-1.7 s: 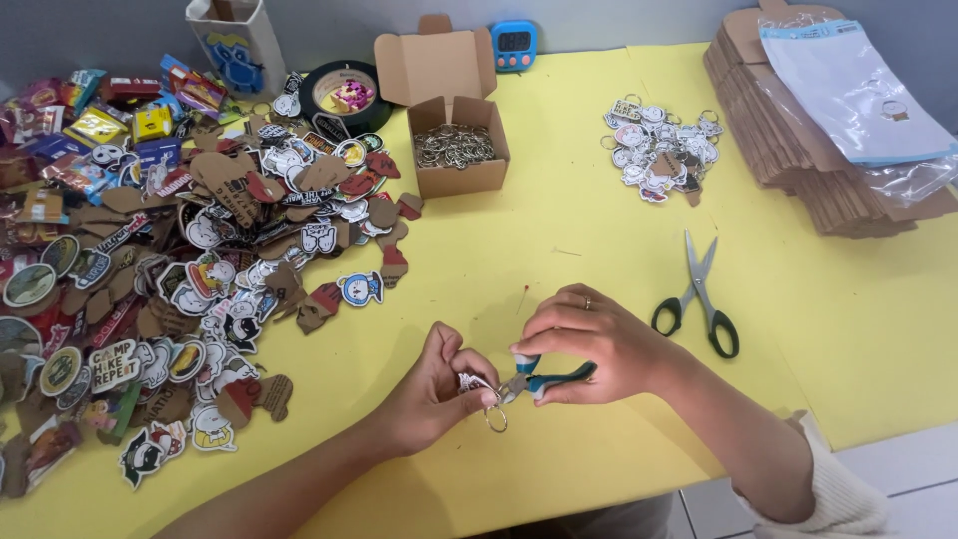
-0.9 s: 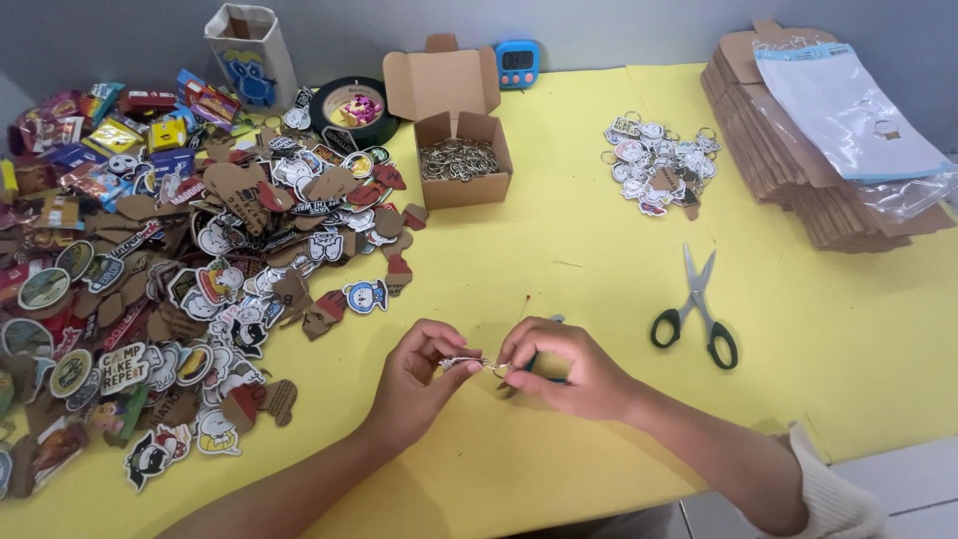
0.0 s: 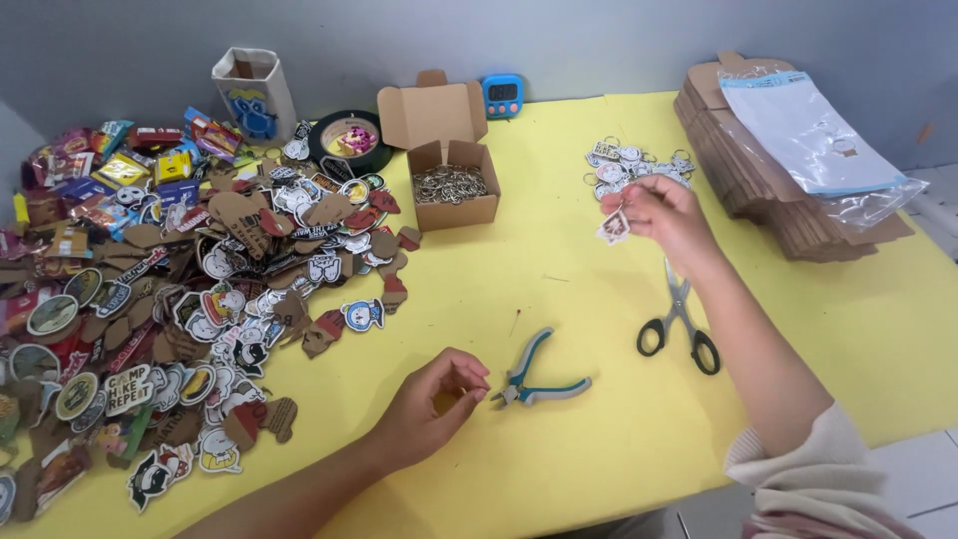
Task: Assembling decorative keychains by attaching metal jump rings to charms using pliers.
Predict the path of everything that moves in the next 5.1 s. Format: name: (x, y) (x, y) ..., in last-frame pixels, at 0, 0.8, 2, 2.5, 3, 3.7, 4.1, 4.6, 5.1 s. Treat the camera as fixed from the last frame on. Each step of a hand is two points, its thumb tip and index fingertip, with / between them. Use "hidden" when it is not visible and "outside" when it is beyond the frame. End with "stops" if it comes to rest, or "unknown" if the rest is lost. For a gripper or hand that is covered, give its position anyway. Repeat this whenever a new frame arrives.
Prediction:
small round white charm: hidden hidden hidden (245, 268) (451, 320) (485, 326) (488, 328) (493, 343) (490, 346)
red-headed pin: (515, 319) (515, 319) (515, 319) (515, 319) (512, 316) (530, 292) (512, 309) (508, 338) (504, 342)
left hand: (480, 393)/(484, 382) (447, 355)/(437, 366) (274, 316)/(266, 278) (241, 280)/(250, 256) (447, 328)/(464, 308) (482, 330)/(484, 311) (489, 332)/(482, 308) (494, 344)/(488, 341) (491, 348)/(479, 356)
right hand: (627, 193)/(624, 196) (447, 364)/(431, 365) (517, 366)/(520, 362) (524, 357)/(525, 356) (534, 307)/(524, 307) (536, 298)/(535, 294) (527, 316)/(517, 312) (513, 345)/(524, 348) (509, 350)/(533, 360)

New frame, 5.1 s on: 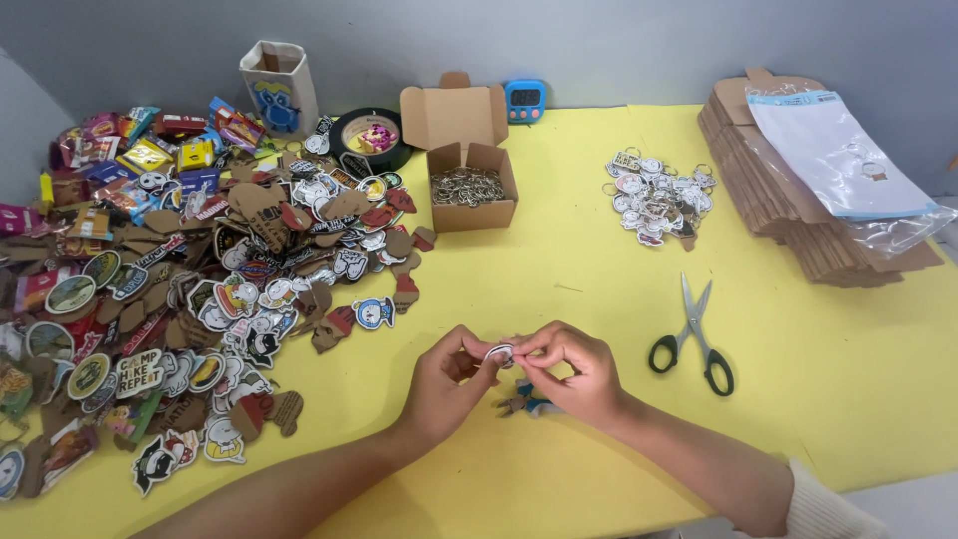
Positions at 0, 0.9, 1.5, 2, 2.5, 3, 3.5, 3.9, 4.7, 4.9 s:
small round white charm: (500, 355) (492, 351) (490, 345) (496, 355) (494, 352) (494, 354) (481, 336) (459, 320) (469, 326) (468, 326)
red-headed pin: (515, 353) hidden hidden hidden hidden hidden (513, 343) (560, 292) stops
left hand: (501, 357)/(488, 365) (495, 357)/(478, 372) (491, 345)/(484, 350) (498, 358)/(496, 359) (499, 359)/(491, 361) (497, 358)/(490, 361) (485, 338)/(470, 341) (460, 320)/(451, 320) (470, 328)/(460, 327) (470, 329)/(460, 329)
right hand: (520, 361)/(543, 373) (505, 361)/(529, 378) (506, 355)/(511, 346) (507, 348)/(507, 349) (507, 346)/(509, 346) (506, 348)/(512, 350) (523, 354)/(526, 360) (572, 294)/(571, 296) (565, 291)/(562, 284) (572, 286)/(572, 281)

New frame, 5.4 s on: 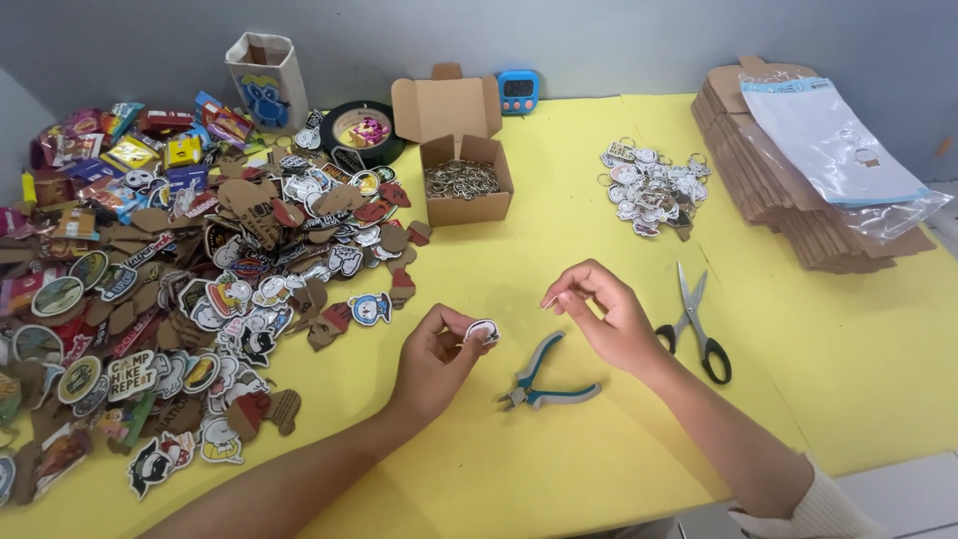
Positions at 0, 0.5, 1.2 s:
small round white charm: (482, 334) (496, 348) (499, 348)
thin metal needle: (545, 305) (515, 330) (511, 337)
left hand: (484, 335)/(474, 333) (502, 351)/(487, 348) (500, 350)/(487, 356)
right hand: (562, 297)/(553, 294) (529, 345)/(528, 345) (525, 348)/(529, 350)

